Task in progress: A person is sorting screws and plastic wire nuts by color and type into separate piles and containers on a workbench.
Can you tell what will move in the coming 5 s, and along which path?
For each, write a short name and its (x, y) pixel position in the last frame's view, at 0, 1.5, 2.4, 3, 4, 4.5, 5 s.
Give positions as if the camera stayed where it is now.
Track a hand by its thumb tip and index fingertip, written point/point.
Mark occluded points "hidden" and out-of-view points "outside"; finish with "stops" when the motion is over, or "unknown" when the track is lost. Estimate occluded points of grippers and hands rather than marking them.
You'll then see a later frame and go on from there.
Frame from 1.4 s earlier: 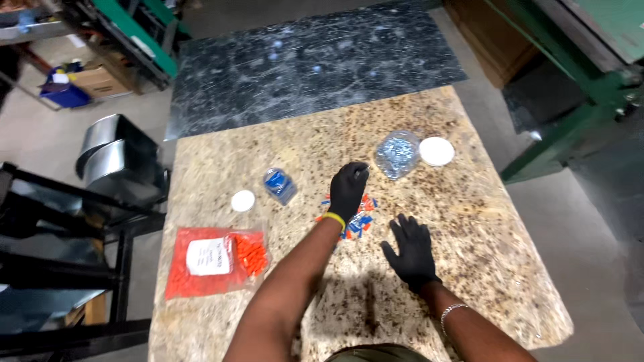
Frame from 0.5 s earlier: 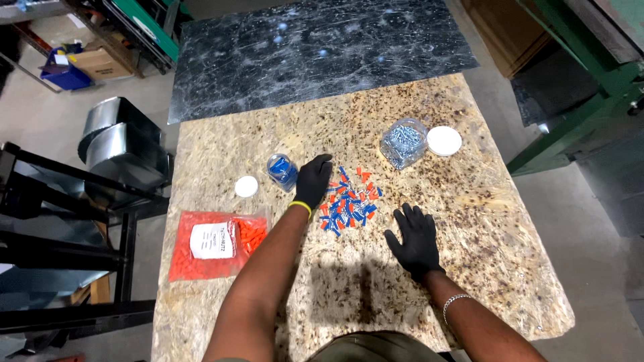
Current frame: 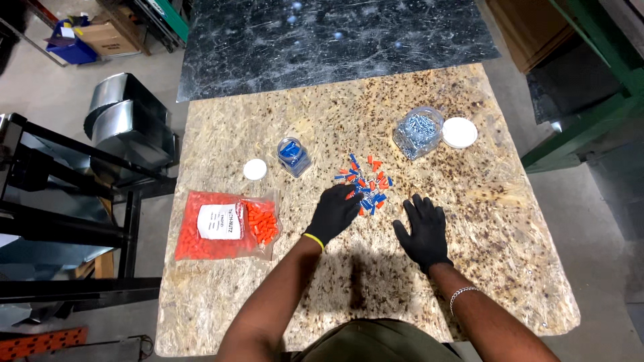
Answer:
left hand: (360, 206)/(362, 195) (345, 174)/(346, 167) (267, 159)/(268, 151) (341, 201)/(334, 186) (347, 184)/(345, 178) (342, 177)/(341, 173) (331, 176)/(336, 180)

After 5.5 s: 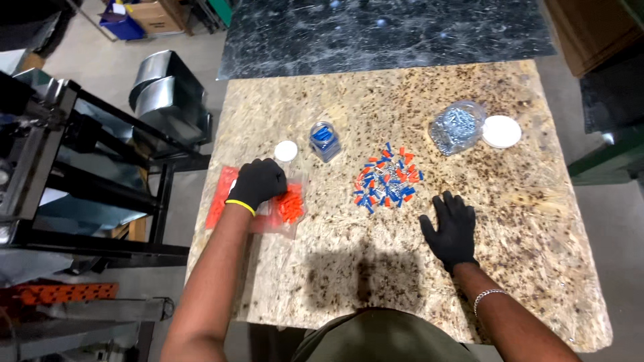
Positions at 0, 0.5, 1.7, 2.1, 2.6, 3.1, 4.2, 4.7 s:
small silver screw: hidden hidden hidden hidden (387, 167) (457, 115) hidden hidden
left hand: (278, 177)/(273, 181) (333, 166)/(336, 161) (378, 177)/(377, 178) (381, 175)/(379, 174) (385, 167)/(387, 164) (460, 118)/(458, 117) (379, 148)/(380, 144) (384, 156)/(383, 156)

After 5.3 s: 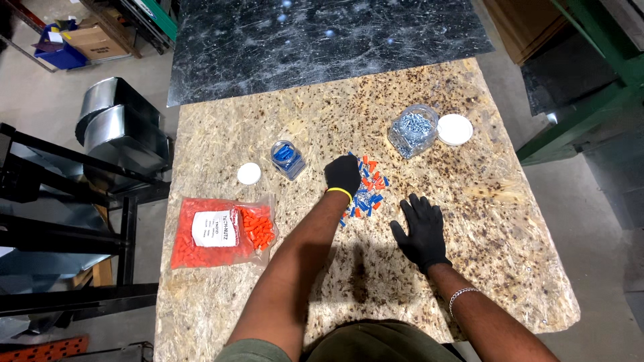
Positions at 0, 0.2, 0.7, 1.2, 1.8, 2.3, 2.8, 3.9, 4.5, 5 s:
pile of mixed screws, orange wire nuts and blue anchors: (366, 188) (366, 188) (366, 188) (366, 188) (366, 188) (366, 188) (356, 186) (359, 176) (348, 176) (359, 183)
small silver screw: hidden hidden (347, 169) (364, 158) hidden hidden hidden hidden hidden hidden
left hand: (353, 169)/(352, 168) (353, 175)/(353, 172) (348, 170)/(349, 168) (367, 161)/(364, 154) (402, 113)/(403, 108) (337, 177)/(337, 178) (369, 223)/(373, 201) (376, 193)/(353, 168) (383, 172)/(363, 152) (364, 166)/(341, 148)

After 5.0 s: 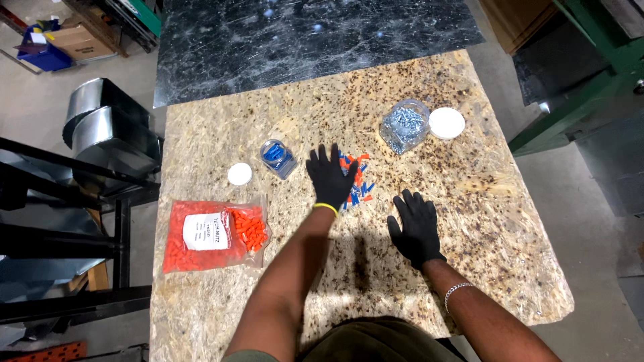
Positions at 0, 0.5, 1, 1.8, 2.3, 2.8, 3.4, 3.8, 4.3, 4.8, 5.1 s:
small silver screw: hidden hidden hidden (331, 165) (349, 142) hidden hidden hidden hidden hidden hidden
orange wire nut: hidden hidden hidden hidden hidden hidden (323, 176) (323, 176) (320, 174) (301, 184) (250, 214)
left hand: (357, 163)/(333, 145) (328, 173)/(326, 159) (336, 174)/(343, 170) (329, 164)/(333, 162) (356, 139)/(356, 141) (385, 107)/(388, 110) (313, 165)/(314, 162) (320, 183)/(316, 173) (316, 179)/(315, 173) (299, 188)/(299, 181) (245, 215)/(246, 212)

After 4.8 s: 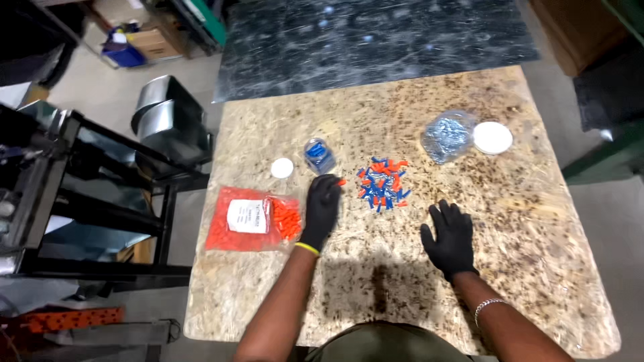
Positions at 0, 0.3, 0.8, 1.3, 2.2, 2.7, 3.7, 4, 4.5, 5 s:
orange wire nut: (341, 182) (290, 206) hidden hidden hidden hidden hidden hidden hidden hidden
orange wire nut: hidden hidden hidden (363, 192) (359, 181) (306, 189) hidden hidden hidden hidden
blue plastic anchor: hidden hidden hidden hidden hidden hidden hidden (367, 195) (332, 173) hidden
left hand: (338, 185)/(339, 179) (285, 206)/(286, 204) (332, 201)/(335, 190) (364, 198)/(363, 189) (357, 185)/(354, 178) (301, 186)/(306, 187) (375, 209)/(364, 200) (371, 206)/(364, 204) (337, 174)/(331, 171) (317, 151)/(316, 150)

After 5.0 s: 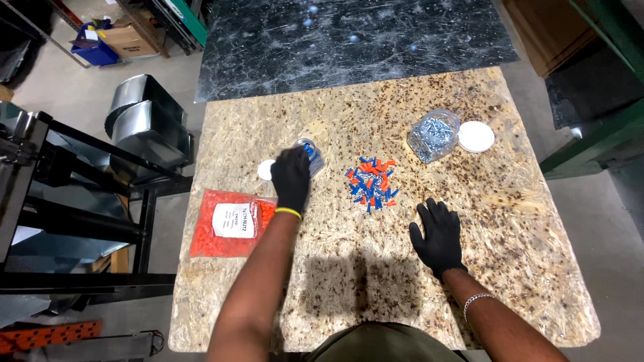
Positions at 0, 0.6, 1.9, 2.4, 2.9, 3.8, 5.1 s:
blue plastic anchor: hidden hidden (342, 173) (313, 156) hidden hidden hidden
left hand: (306, 151)/(304, 150) (344, 178)/(342, 166) (344, 178)/(343, 162) (315, 156)/(312, 149) (286, 140)/(285, 133) (362, 164)/(366, 159) (306, 143)/(305, 138)

